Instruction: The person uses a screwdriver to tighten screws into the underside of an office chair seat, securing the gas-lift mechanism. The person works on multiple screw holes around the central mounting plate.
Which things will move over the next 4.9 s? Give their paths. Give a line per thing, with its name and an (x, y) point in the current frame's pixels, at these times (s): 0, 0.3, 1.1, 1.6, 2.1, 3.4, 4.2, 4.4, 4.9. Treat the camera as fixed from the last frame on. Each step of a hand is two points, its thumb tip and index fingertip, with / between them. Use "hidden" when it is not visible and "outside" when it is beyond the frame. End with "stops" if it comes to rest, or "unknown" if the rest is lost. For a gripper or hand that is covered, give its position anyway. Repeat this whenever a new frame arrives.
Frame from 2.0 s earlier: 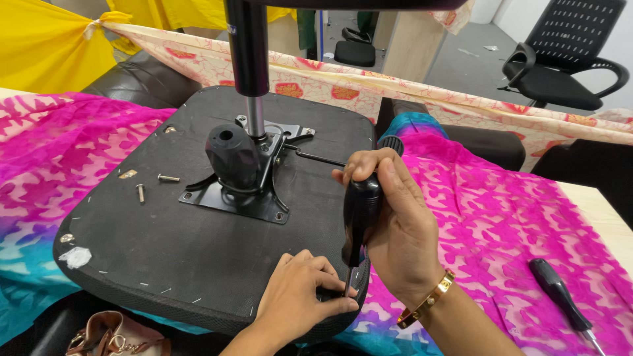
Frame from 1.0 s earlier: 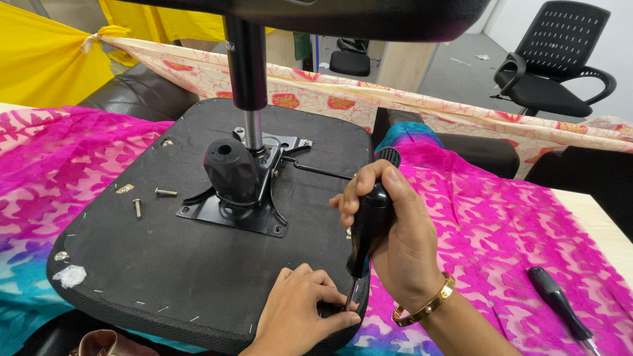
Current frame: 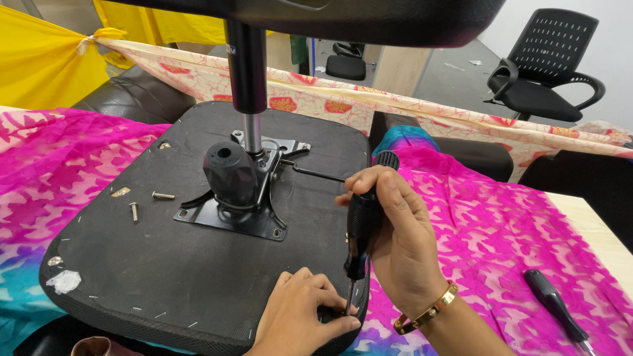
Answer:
black-handled screwdriver: (359, 243) (363, 246) (351, 241) (347, 247) (360, 242) (358, 243) (356, 244) (356, 245) (361, 245)
right hand: (393, 179)/(363, 194) (398, 178)/(371, 203) (352, 184)/(349, 198) (372, 177)/(353, 207) (394, 177)/(367, 199) (391, 179)/(360, 197) (391, 174)/(360, 198) (390, 185)/(362, 202) (392, 173)/(367, 199)

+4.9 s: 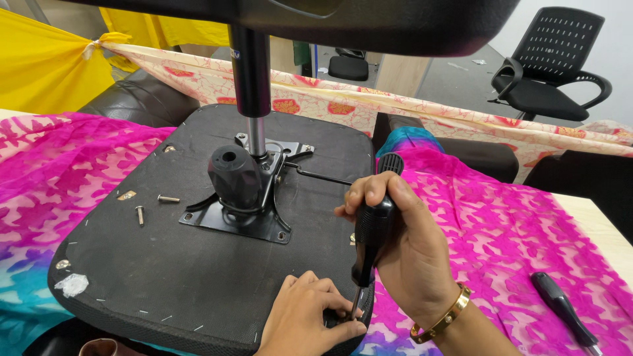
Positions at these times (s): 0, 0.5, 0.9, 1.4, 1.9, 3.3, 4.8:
black-handled screwdriver: (368, 250) (381, 255) (372, 254) (367, 253) (370, 251) (361, 248) (360, 251)
right hand: (400, 179)/(374, 204) (405, 175)/(392, 214) (394, 190)/(379, 194) (391, 189)/(370, 202) (380, 194)/(369, 198) (381, 186)/(362, 190) (397, 179)/(367, 201)

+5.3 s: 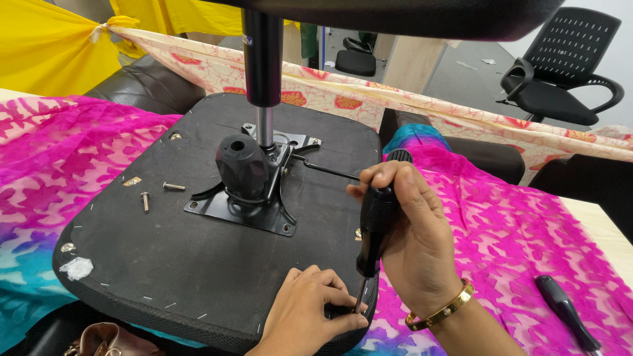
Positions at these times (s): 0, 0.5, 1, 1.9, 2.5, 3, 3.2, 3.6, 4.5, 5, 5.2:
black-handled screwdriver: (372, 242) (371, 243) (374, 240) (371, 244) (373, 246) (383, 267) (376, 263) (373, 250) (386, 252) (375, 252) (383, 253)
right hand: (408, 171)/(382, 184) (395, 176)/(377, 190) (395, 175)/(381, 181) (411, 176)/(382, 193) (411, 177)/(383, 194) (417, 195)/(415, 245) (405, 216)/(390, 231) (405, 191)/(373, 195) (415, 160)/(400, 211) (405, 172)/(385, 205) (431, 164)/(397, 210)

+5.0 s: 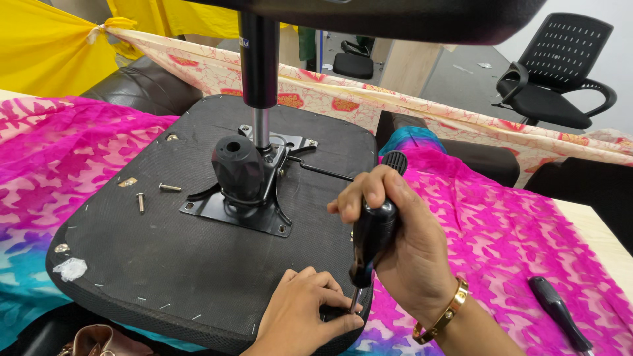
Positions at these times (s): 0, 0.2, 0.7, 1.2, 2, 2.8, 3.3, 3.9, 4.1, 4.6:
black-handled screwdriver: (368, 253) (375, 253) (371, 246) (381, 248) (378, 247) (370, 245) stops
left hand: (364, 325)/(351, 311) (363, 325)/(353, 312) (363, 324)/(348, 318) (367, 328)/(353, 307) (366, 337)/(355, 309) (364, 325)/(353, 316) (367, 329)/(343, 314) (362, 325)/(350, 317) (364, 325)/(347, 316) (362, 319)/(347, 311)
right hand: (397, 173)/(378, 207) (422, 166)/(389, 212) (388, 174)/(390, 132) (417, 158)/(394, 168) (413, 168)/(393, 197) (399, 165)/(376, 196) (405, 173)/(384, 182) (404, 174)/(387, 174) (406, 174)/(384, 188) (402, 177)/(383, 202)

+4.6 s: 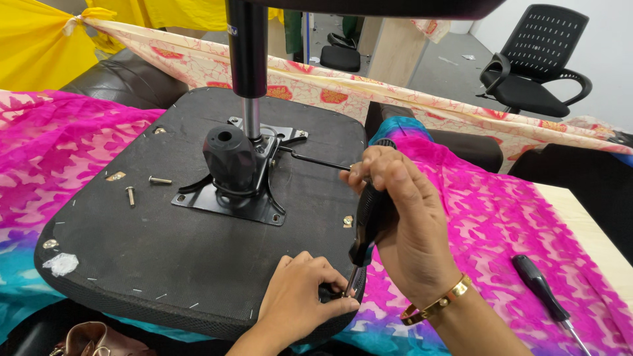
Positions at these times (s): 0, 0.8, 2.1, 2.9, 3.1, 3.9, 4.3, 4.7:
black-handled screwdriver: (367, 230) (378, 232) (423, 220) (378, 232) (377, 226) (342, 225) (346, 222) (355, 221)
short metal screw: (345, 295) (360, 299) (388, 292) (362, 301) (361, 297) (346, 304) (337, 296) (336, 294)
left hand: (359, 307)/(343, 300) (349, 308)/(352, 304) (365, 313)/(359, 304) (351, 314)/(348, 306) (351, 314)/(347, 305) (352, 312)/(352, 304) (347, 309)/(345, 301) (346, 311)/(349, 296)
right hand: (398, 163)/(379, 189) (395, 169)/(373, 189) (446, 161)/(403, 178) (387, 169)/(367, 175) (397, 162)/(365, 179) (362, 161)/(337, 175) (365, 162)/(355, 174) (408, 159)/(379, 174)

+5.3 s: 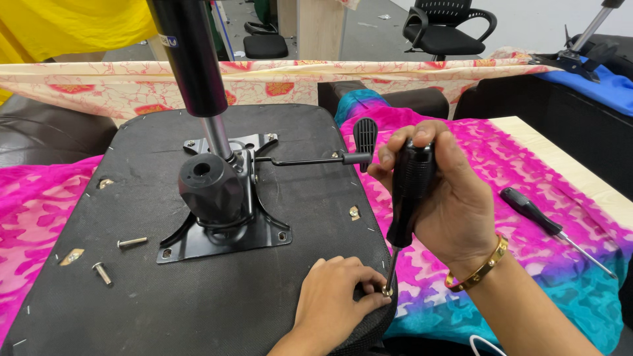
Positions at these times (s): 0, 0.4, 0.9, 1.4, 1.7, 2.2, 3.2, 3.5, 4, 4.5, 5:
black-handled screwdriver: (405, 213) (395, 210) (385, 210) (382, 215) (384, 216) (385, 218) (381, 213) (385, 213) (385, 186) (336, 240) (303, 245)
short metal screw: (387, 292) (381, 289) (382, 292) (385, 295) (387, 296) (390, 297) (387, 296) (388, 295) (322, 269) (245, 258) (245, 258)
small black plastic piece: (363, 291) (361, 291) (361, 294) (364, 295) (365, 296) (369, 298) (374, 294) (374, 296) (308, 278) (220, 285) (75, 286)
left hand: (388, 298)/(383, 290) (386, 299)/(378, 289) (388, 301)/(378, 289) (391, 303)/(384, 292) (390, 302)/(383, 293) (397, 310)/(390, 288) (403, 307)/(377, 293) (402, 305)/(388, 294) (331, 277)/(324, 262) (239, 278)/(226, 250) (102, 283)/(40, 276)
right hand: (450, 138)/(423, 149) (420, 148)/(413, 151) (416, 132)/(393, 145) (409, 135)/(387, 150) (396, 155)/(384, 146) (400, 158)/(380, 149) (391, 158)/(379, 136) (404, 149)/(380, 126) (443, 118)/(434, 96) (369, 202)/(375, 187) (335, 239)/(339, 204)

